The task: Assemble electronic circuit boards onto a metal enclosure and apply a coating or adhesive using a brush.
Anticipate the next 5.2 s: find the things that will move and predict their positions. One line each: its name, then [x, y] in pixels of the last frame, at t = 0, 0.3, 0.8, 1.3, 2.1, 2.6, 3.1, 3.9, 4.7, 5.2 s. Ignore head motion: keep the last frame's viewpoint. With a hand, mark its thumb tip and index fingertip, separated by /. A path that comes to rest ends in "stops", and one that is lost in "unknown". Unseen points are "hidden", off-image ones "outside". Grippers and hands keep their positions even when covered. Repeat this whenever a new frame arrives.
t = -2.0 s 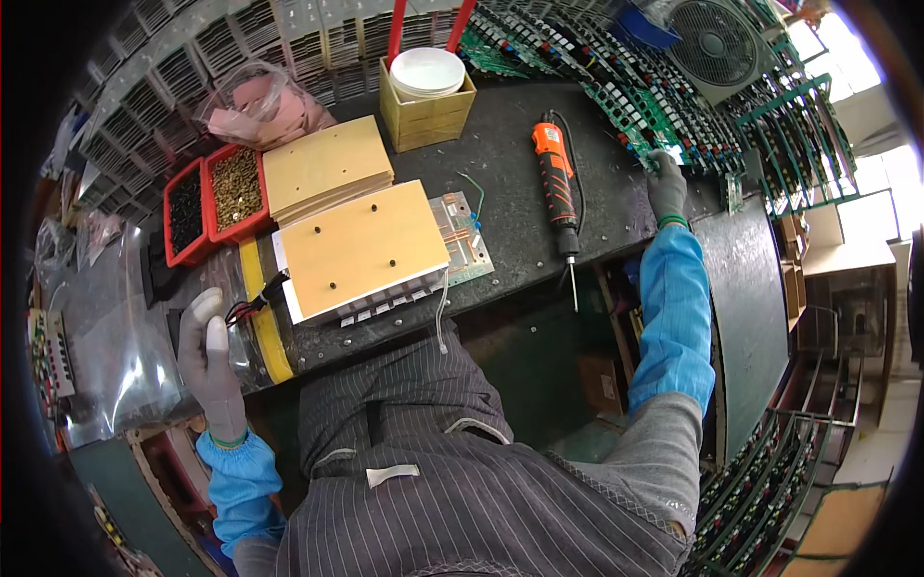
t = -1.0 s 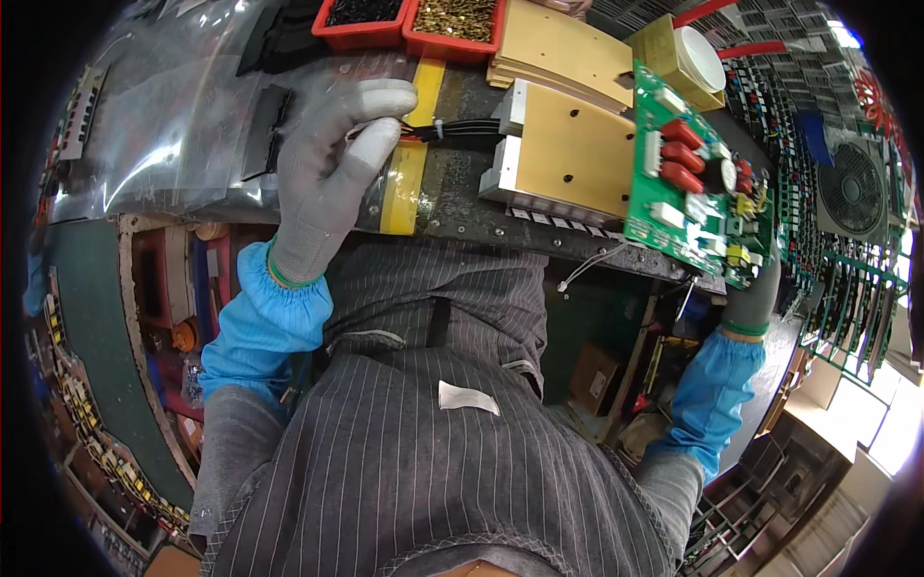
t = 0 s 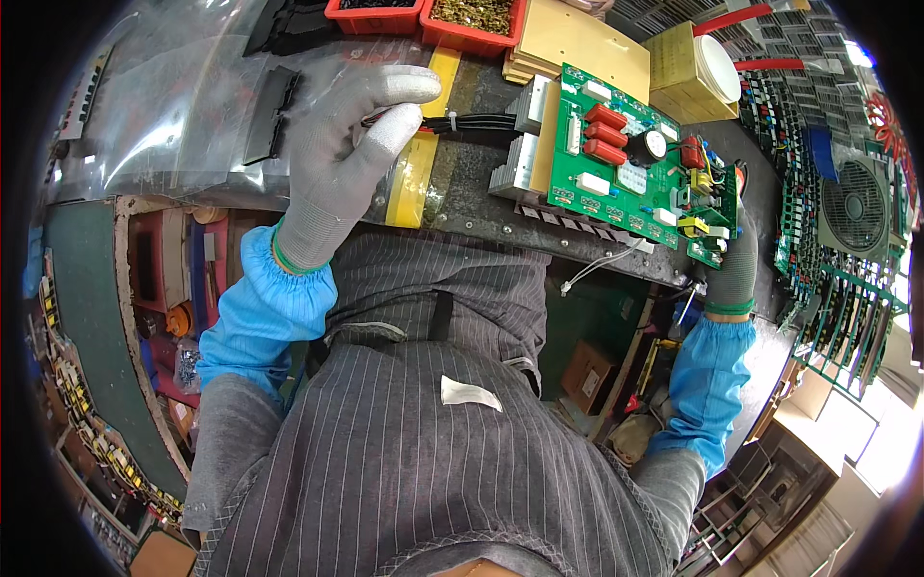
green circuit board: [640, 166] [625, 168] [628, 174] [631, 172] [610, 160] [603, 162] [604, 161] [609, 158] [602, 159] [582, 163]
red and black wire bundle with white connector: [433, 124] [386, 118] [386, 118] [386, 118] [386, 118] [386, 118] [386, 118] hidden [410, 103] [605, 120]
left hand: [406, 114]/[426, 86] [477, 122]/[486, 63] [560, 228]/[616, 96] [556, 216]/[616, 97] [537, 219]/[605, 85] [552, 218]/[595, 89] [506, 202]/[568, 75] [505, 196]/[577, 88] [406, 107]/[428, 96] [592, 138]/[587, 110]
right hand: [715, 215]/[712, 191] [729, 196]/[704, 190] [729, 193]/[699, 183] [709, 195]/[737, 141] [635, 231]/[660, 118] [606, 226]/[613, 121] [608, 243]/[621, 126] [613, 236]/[616, 113] [607, 216]/[601, 101] [590, 202]/[594, 107]

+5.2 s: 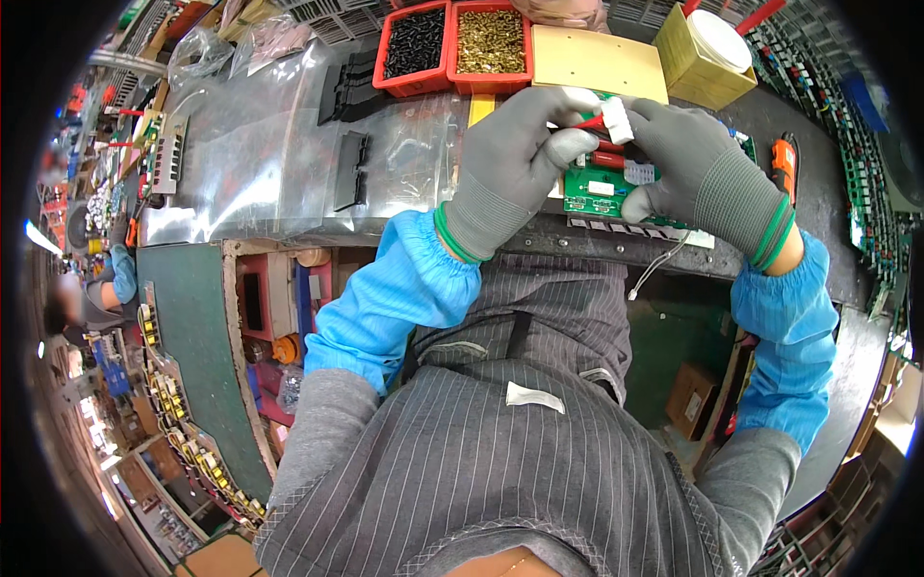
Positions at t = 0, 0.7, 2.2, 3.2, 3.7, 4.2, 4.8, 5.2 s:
red and black wire bundle with white connector: [589, 123] [557, 89] [530, 140] [560, 154] [551, 150] [555, 140] [543, 125] [544, 131]
left hand: [599, 143]/[590, 119] [566, 102]/[557, 100] [548, 134]/[548, 130] [585, 145]/[545, 158] [586, 144]/[562, 150] [572, 99]/[561, 98] [551, 136]/[542, 105] [551, 153]/[563, 121]
right hand: [631, 206]/[609, 116] [621, 197]/[602, 103] [620, 202]/[593, 105] [633, 195]/[602, 101] [642, 199]/[602, 101] [638, 203]/[609, 100] [560, 136]/[543, 112] [557, 131]/[542, 116]

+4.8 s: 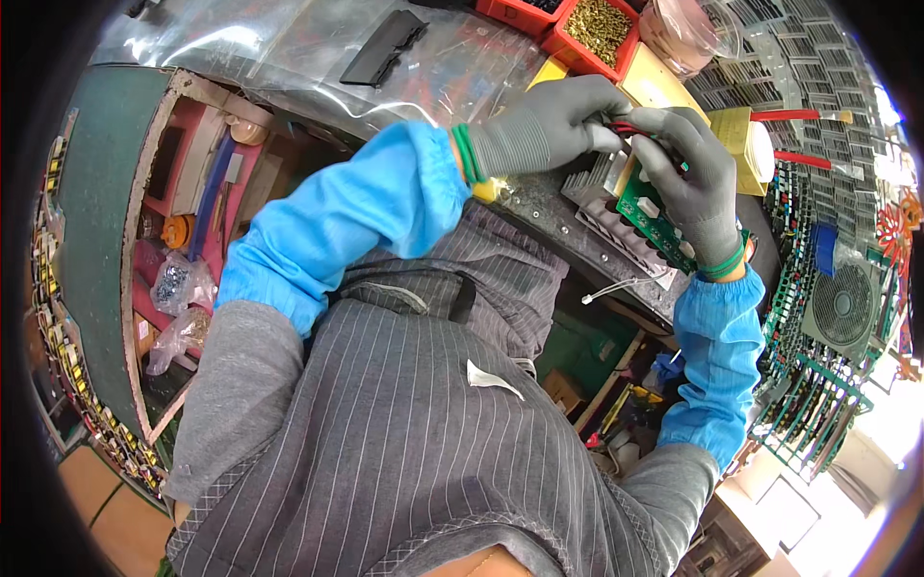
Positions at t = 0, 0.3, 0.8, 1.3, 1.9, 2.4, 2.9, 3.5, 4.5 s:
green circuit board: [657, 209] [656, 211] [659, 212] [651, 208] [649, 222] [642, 224] [649, 218] [651, 220] [670, 206]
red and black wire bundle with white connector: [618, 127] [613, 131] [624, 132] [622, 138] [614, 146] [616, 148] [625, 144] [629, 145] hidden
black plastic bracket: hidden hidden hidden hidden [404, 33] [400, 18] [613, 101] [628, 106] [626, 106]
left hand: [611, 138]/[618, 109] [605, 152]/[620, 131] [613, 140]/[600, 124] [613, 144]/[598, 128] [422, 59]/[398, 18] [413, 49]/outside [627, 129]/[607, 94] [639, 123]/[626, 129] [636, 125]/[620, 123]
right hand: [636, 147]/[636, 120] [634, 142]/[629, 122] [642, 143]/[637, 129] [635, 145]/[636, 136] [640, 154]/[648, 149] [640, 158]/[647, 151] [639, 153]/[647, 145] [640, 152]/[654, 144] [658, 137]/[666, 122]

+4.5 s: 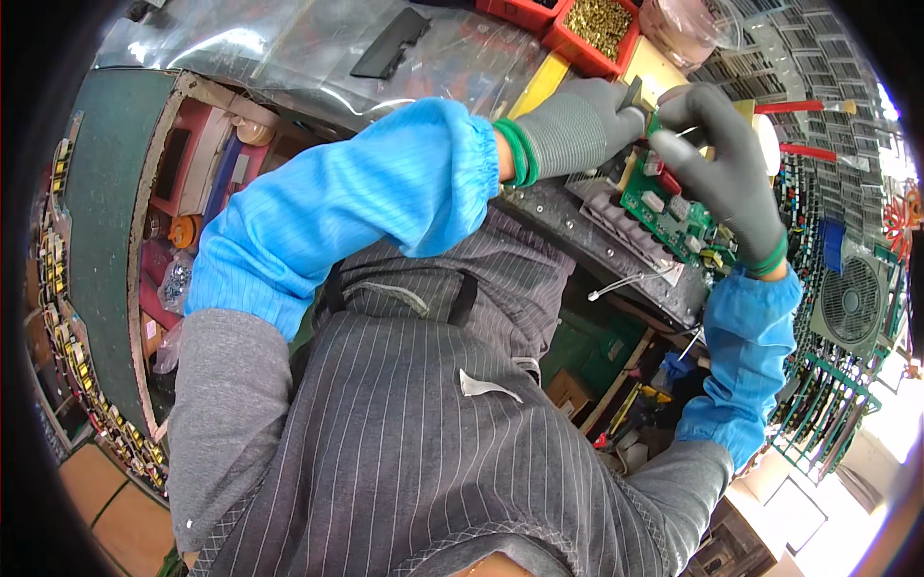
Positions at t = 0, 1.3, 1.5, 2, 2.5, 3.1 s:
black plastic bracket: [632, 101] [629, 117] [621, 122] [613, 130] [605, 127] [602, 123]
orange and black electric screwdriver: [763, 253] [763, 253] [763, 253] [763, 253] [728, 280] [809, 354]
left hand: [643, 120]/[627, 118] [642, 120]/[623, 124] [636, 120]/[622, 128] [636, 119]/[624, 116] [629, 116]/[621, 107] [631, 114]/[621, 95]
right hand: [664, 131]/[673, 116] [634, 18]/[623, 8] [685, 144]/[683, 122] [688, 239]/[703, 202] [722, 272]/[739, 277] [841, 385]/[861, 334]

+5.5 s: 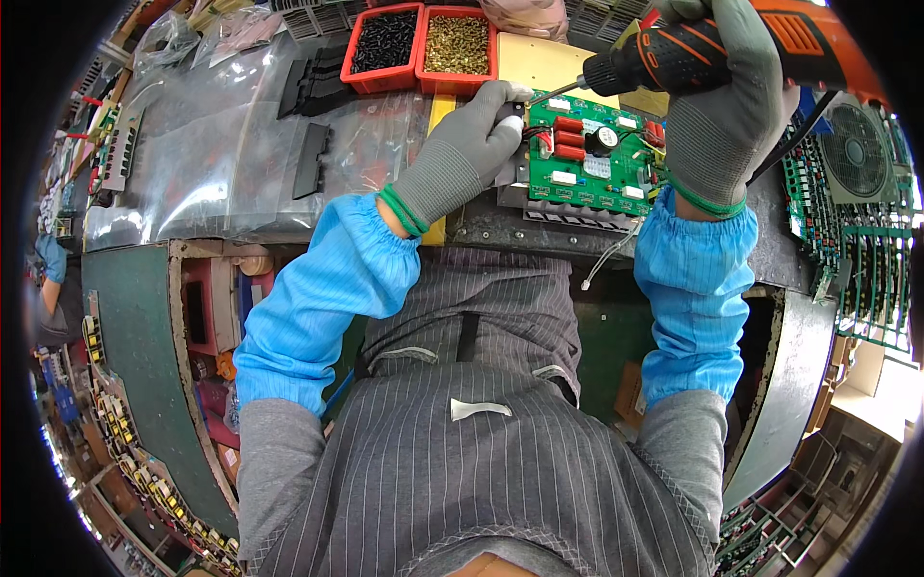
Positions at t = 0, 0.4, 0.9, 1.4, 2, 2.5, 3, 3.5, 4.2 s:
black plastic bracket: [514, 133] [518, 122] [517, 124] [518, 123] [508, 133] [503, 140] [503, 140] [507, 153] [511, 170]
orange and black electric screwdriver: [707, 55] [669, 21] [627, 18] [569, 28] [544, 53] [761, 145] [762, 188] [743, 206] [668, 167]
left hand: [510, 121]/[521, 101] [514, 128]/[520, 91] [514, 126]/[520, 88] [515, 126]/[517, 96] [512, 124]/[510, 91] [506, 129]/[499, 83] [517, 192]/[519, 157] [560, 205]/[553, 177] [542, 211]/[524, 167]
right hand: outside outside outside outside outside [815, 110]/[802, 64] [811, 191]/[821, 107] [873, 249]/[873, 147] [835, 200]/[811, 96]

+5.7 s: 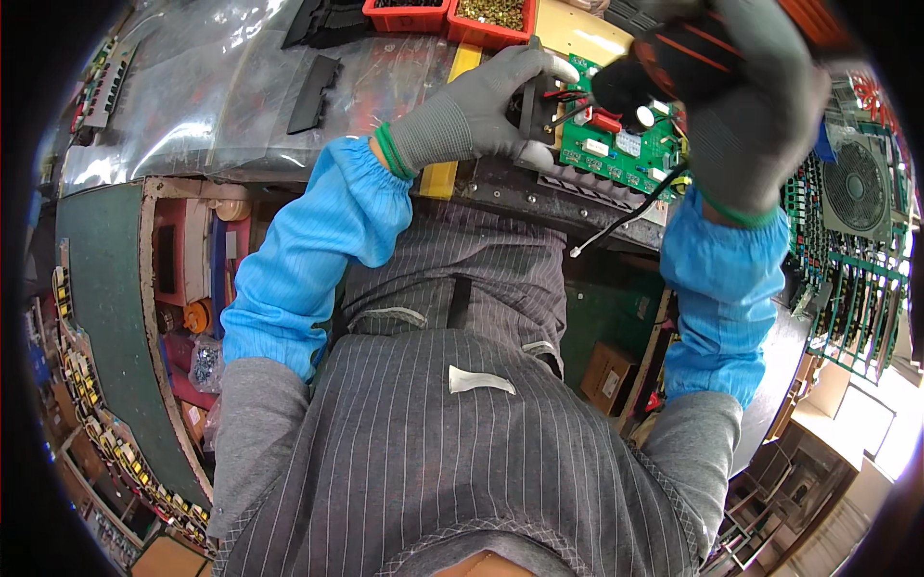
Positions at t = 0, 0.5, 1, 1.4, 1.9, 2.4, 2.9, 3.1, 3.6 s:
green circuit board: [624, 141] [631, 135] [627, 139] [599, 153] [165, 148] [133, 136] [125, 72] [119, 72] hidden
aluminium heatsink assembly with tan sheet: [585, 182] [588, 180] [587, 183] [557, 205] [202, 196] [164, 158] [149, 75] [144, 72] [111, 71]
black plastic bracket: [534, 108] [522, 106] [526, 104] [448, 170] [139, 290] [123, 229] [115, 128] [106, 122] hidden
orange and black electric screwdriver: [693, 61] [754, 200] [716, 199] [716, 199] [716, 199] [716, 199] [716, 199] [716, 199] hidden
left hand: [545, 171]/[572, 73] [515, 173]/[526, 59] [530, 187]/[533, 83] [496, 205]/[475, 120] [232, 244]/[169, 218] [186, 191]/[155, 189] [151, 106]/[123, 121] [131, 111]/[107, 127] [212, 119]/[179, 101]
right hand: [781, 57]/[762, 1] [749, 199]/[756, 192] [635, 228]/[640, 202] [623, 229]/[633, 190] [308, 112]/[286, 80] [234, 134]/[230, 108] [382, 127]/[367, 114] [476, 128]/[461, 112] unknown

